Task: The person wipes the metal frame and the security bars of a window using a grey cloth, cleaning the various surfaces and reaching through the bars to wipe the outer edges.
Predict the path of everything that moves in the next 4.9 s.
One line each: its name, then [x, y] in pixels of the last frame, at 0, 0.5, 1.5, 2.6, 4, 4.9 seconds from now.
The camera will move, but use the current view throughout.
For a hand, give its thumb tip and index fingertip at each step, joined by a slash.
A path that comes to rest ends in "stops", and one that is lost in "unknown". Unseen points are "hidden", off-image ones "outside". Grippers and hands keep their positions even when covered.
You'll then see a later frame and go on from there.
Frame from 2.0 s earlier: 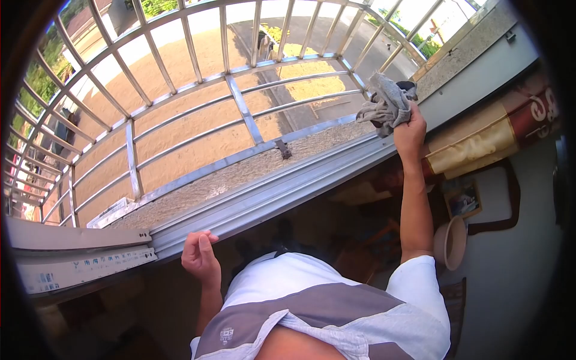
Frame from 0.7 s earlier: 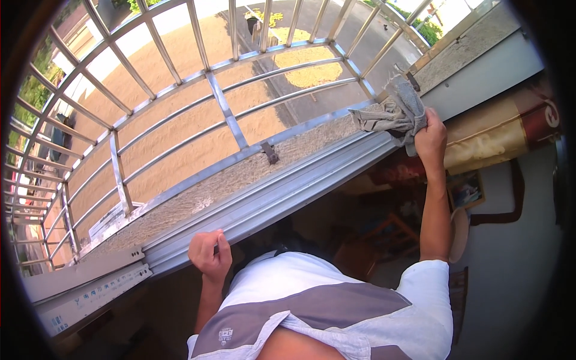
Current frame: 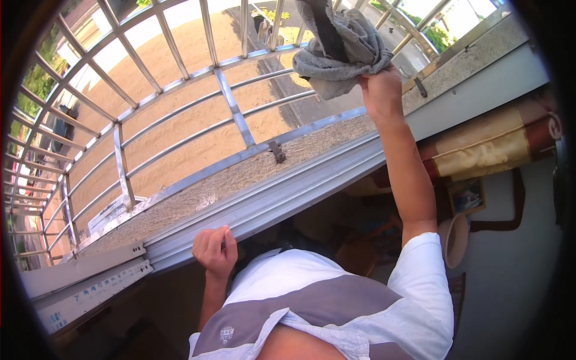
grey cloth: [342, 49] [395, 132] [392, 129] [391, 129] [357, 143] [372, 139]
right hand: [359, 59]/[359, 44] [404, 142]/[401, 134] [401, 145]/[400, 137] [397, 146]/[397, 139] [358, 154]/[370, 148] [372, 145]/[383, 139]

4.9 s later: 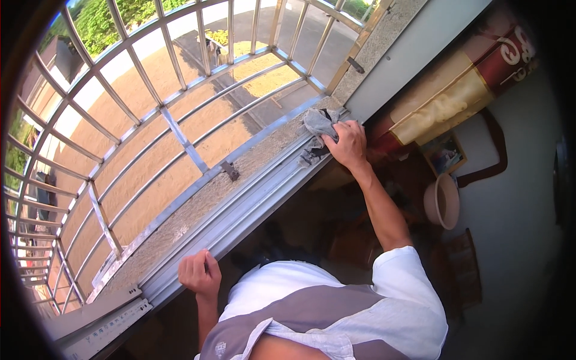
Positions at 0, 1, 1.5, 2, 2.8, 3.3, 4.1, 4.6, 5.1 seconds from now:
grey cloth: [321, 130] [288, 149] [308, 123] [316, 123] [316, 145] [316, 145] [308, 150] [254, 195] [269, 184]
right hand: [324, 136]/[334, 127] [292, 168]/[299, 161] [319, 129]/[327, 127] [341, 108]/[328, 103] [275, 174]/[279, 172] [275, 167]/[278, 166] [314, 138]/[316, 122] [257, 197]/[261, 185] [265, 187]/[275, 179]

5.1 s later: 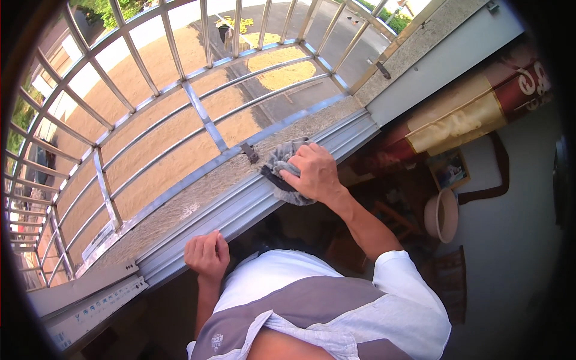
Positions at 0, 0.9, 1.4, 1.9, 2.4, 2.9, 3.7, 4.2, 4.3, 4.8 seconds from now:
grey cloth: [288, 171] [256, 189] [233, 185] [157, 243] [194, 229] [254, 184] [284, 163] [255, 186] [271, 172] [343, 125]
left hand: [217, 235]/[217, 235] [216, 231]/[215, 231] [211, 210]/[206, 189] [144, 267]/[134, 266] [224, 240]/[214, 228] [281, 193]/[278, 184] [316, 169]/[315, 154] [271, 201]/[272, 188] [290, 187]/[292, 172] [355, 136]/[357, 131]
right hand: [283, 173]/[293, 167] [243, 182]/[251, 176] [266, 156]/[241, 154] [271, 167]/[265, 167] [314, 148]/[313, 147] [318, 154]/[314, 146] [331, 157]/[328, 144] [379, 158]/[377, 147] [377, 161]/[375, 149] [381, 189]/[380, 180]

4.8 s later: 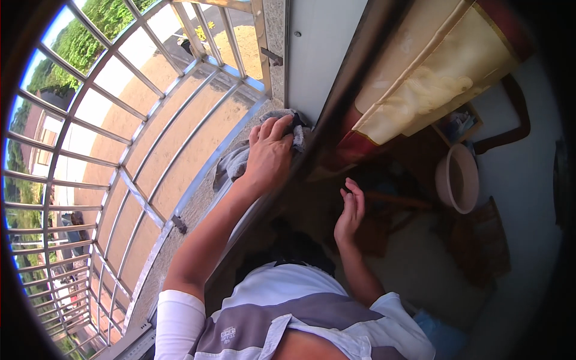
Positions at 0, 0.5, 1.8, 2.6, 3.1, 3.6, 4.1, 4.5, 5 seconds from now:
grey cloth: [264, 147] [251, 133] [264, 139] [228, 171] [198, 163] [218, 168] [252, 186] [262, 170] [260, 167]
left hand: [287, 150]/[289, 140] [251, 130]/[249, 120] [295, 137]/[301, 134] [199, 161]/[208, 150] [166, 155]/[177, 140] unknown
right hand: [350, 195]/[346, 184] [331, 192]/[329, 183] [323, 177]/[316, 175] [312, 182]/[307, 179] [304, 177]/[297, 175] [265, 178]/[259, 160] [311, 139]/[298, 138] [292, 155]/[297, 134] [287, 140]/[298, 126]

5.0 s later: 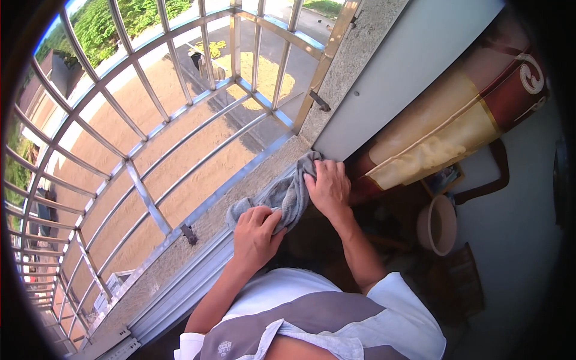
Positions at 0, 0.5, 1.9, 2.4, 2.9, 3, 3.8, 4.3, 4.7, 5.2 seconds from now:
grey cloth: [281, 196] [268, 209] [252, 227] [250, 228] [269, 210] [255, 224] [277, 207] [276, 197] [276, 197] [243, 229]
left hand: [281, 230]/[280, 214] [275, 241]/[282, 223] [252, 250]/[255, 235] [249, 253]/[249, 238] [258, 248]/[259, 231] [255, 249]/[256, 234] [251, 247]/[251, 233] [269, 244]/[272, 223] [265, 243]/[268, 225] [242, 257]/[243, 243]
right hand: [306, 176]/[317, 166] [286, 192]/[293, 188] [263, 212]/[272, 208] [261, 214]/[270, 210] [296, 181]/[298, 184] [274, 204]/[277, 207] [317, 171]/[320, 164] [297, 179]/[306, 171] [300, 177]/[308, 168] [259, 223]/[262, 214]

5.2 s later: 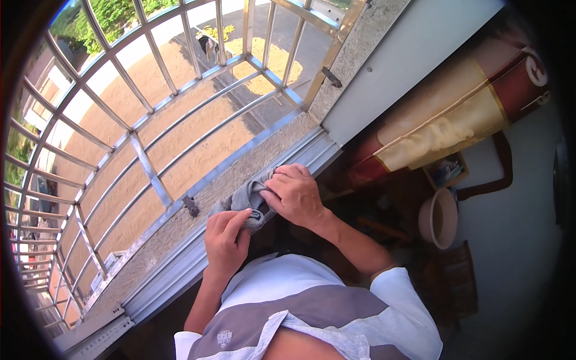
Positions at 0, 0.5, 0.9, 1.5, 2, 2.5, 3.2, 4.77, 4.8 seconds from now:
grey cloth: [249, 200] [225, 220] [294, 170] [242, 207] [238, 210] [289, 179] [274, 197] [315, 154] [314, 155]
left hand: [246, 230]/[248, 213] [218, 237]/[214, 231] [242, 239]/[237, 229] [204, 256]/[203, 253] [186, 270]/[185, 267] [191, 267]/[190, 264] [186, 266]/[186, 263] stops
right hand: [265, 195]/[269, 186] [222, 237]/[237, 211] [311, 156]/[318, 147] [250, 215]/[256, 190] [248, 216]/[246, 195] [310, 164]/[307, 145] [298, 173]/[293, 150] [324, 137]/[314, 124] [325, 136]/[315, 124]

